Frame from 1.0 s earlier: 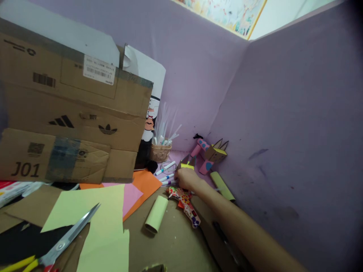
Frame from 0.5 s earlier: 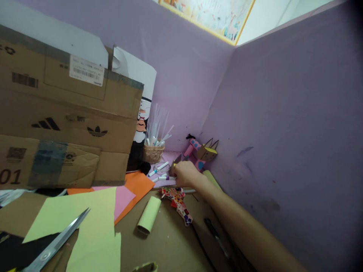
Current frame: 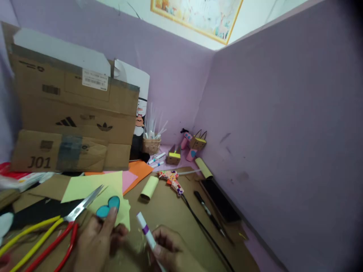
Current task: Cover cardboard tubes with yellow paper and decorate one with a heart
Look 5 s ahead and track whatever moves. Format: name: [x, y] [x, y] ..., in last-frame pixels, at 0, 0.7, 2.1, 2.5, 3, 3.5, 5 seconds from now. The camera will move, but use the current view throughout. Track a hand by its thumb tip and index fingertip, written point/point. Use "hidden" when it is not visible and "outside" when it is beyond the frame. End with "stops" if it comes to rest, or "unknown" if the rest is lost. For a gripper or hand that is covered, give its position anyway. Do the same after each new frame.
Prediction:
white marker with purple tip: [151, 240] outside [156, 225] [169, 215] [173, 215] [175, 217] [174, 220]
white marker cap: [141, 219] [124, 247] hidden hidden [124, 214] stops
blue paper heart: [108, 208] [125, 211] hidden [116, 191] [153, 235] [153, 235] [150, 241]
yellow paper-covered tube: [115, 212] [130, 211] hidden [120, 191] [154, 237] [154, 237] [150, 244]
left hand: [121, 207]/[115, 214] [135, 208]/[135, 219] unknown
right hand: [153, 247]/[153, 246] outside [153, 224]/[149, 238] [166, 209]/[162, 218] [154, 232]/[168, 225] [155, 233]/[170, 229] [156, 236]/[170, 232]

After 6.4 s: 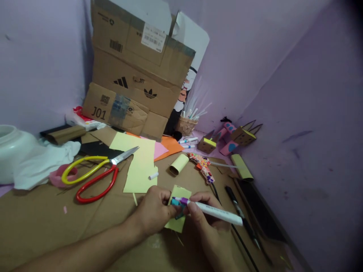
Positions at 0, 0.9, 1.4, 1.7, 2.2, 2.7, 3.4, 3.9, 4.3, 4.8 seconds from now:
white marker with purple tip: [211, 211] [210, 221] [207, 220] [207, 220] [207, 217] [209, 215] [210, 212] [210, 212] [210, 209] [209, 209]
right hand: [189, 201]/[190, 204] [188, 209]/[188, 211] [186, 209]/[186, 210] [185, 209]/[186, 211] [186, 206]/[186, 207] [189, 204]/[188, 206] [190, 201]/[190, 205] [191, 199]/[192, 207] stops

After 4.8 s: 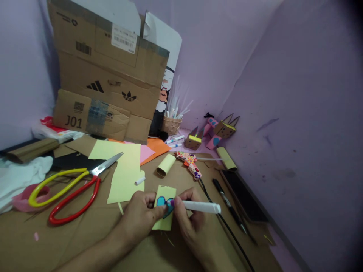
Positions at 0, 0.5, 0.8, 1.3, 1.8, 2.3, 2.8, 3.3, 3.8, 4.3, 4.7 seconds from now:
white marker with purple tip: [194, 206] [199, 201] [199, 201] [202, 199] [191, 200] [185, 205] [210, 252] [182, 262] [179, 261] stops
blue paper heart: [165, 206] [166, 205] [166, 205] [166, 205] [166, 208] [160, 222] stops
yellow paper-covered tube: [164, 209] [165, 208] [165, 208] [164, 208] [166, 211] [161, 225] stops
left hand: [172, 207]/[166, 212] [171, 208]/[167, 213] [171, 207]/[168, 212] [171, 206]/[166, 212] [173, 211]/[167, 215] [161, 217]/[160, 216] stops
right hand: [177, 199]/[179, 208] [181, 195]/[183, 204] [182, 193]/[183, 202] [186, 190]/[188, 182] [172, 206]/[181, 193] [164, 216]/[174, 200] [195, 238]/[183, 221] [162, 242]/[157, 238] [161, 240]/[155, 237] stops

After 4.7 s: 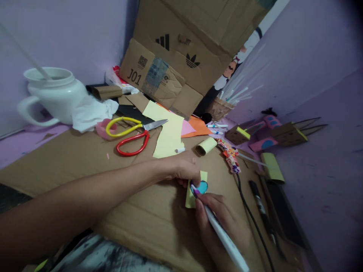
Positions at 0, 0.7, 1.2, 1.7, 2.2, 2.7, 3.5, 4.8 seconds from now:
white marker with purple tip: [217, 227] [219, 232] [224, 235] [229, 235] [231, 234] [234, 232] [236, 204] [260, 218]
blue paper heart: [200, 188] [199, 189] [199, 189] [199, 189] [198, 188] [199, 188] [204, 198] [201, 194]
yellow paper-covered tube: [196, 190] [197, 190] [197, 190] [197, 190] [197, 190] [197, 190] [203, 199] [200, 195]
left hand: [197, 186]/[197, 184] [197, 185]/[197, 184] [197, 186]/[196, 184] [197, 185]/[197, 183] [198, 186]/[197, 184] [199, 186]/[197, 184] [207, 197]/[201, 194] [208, 194]/[203, 191]
right hand: [198, 202]/[196, 199] [199, 206]/[197, 204] [202, 208]/[199, 208] [206, 208]/[203, 211] [210, 209]/[206, 213] [213, 208]/[209, 214] [213, 198]/[224, 188] [236, 201]/[230, 198]

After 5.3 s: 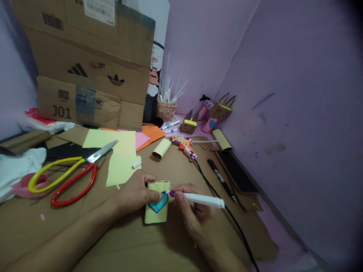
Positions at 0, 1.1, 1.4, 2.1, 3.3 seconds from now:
white marker with purple tip: [196, 198] [190, 196] [191, 200] [211, 190] [196, 198]
right hand: [177, 196]/[172, 194] [169, 200]/[176, 185] [169, 202]/[176, 188] [193, 184]/[189, 178] [176, 196]/[172, 192]

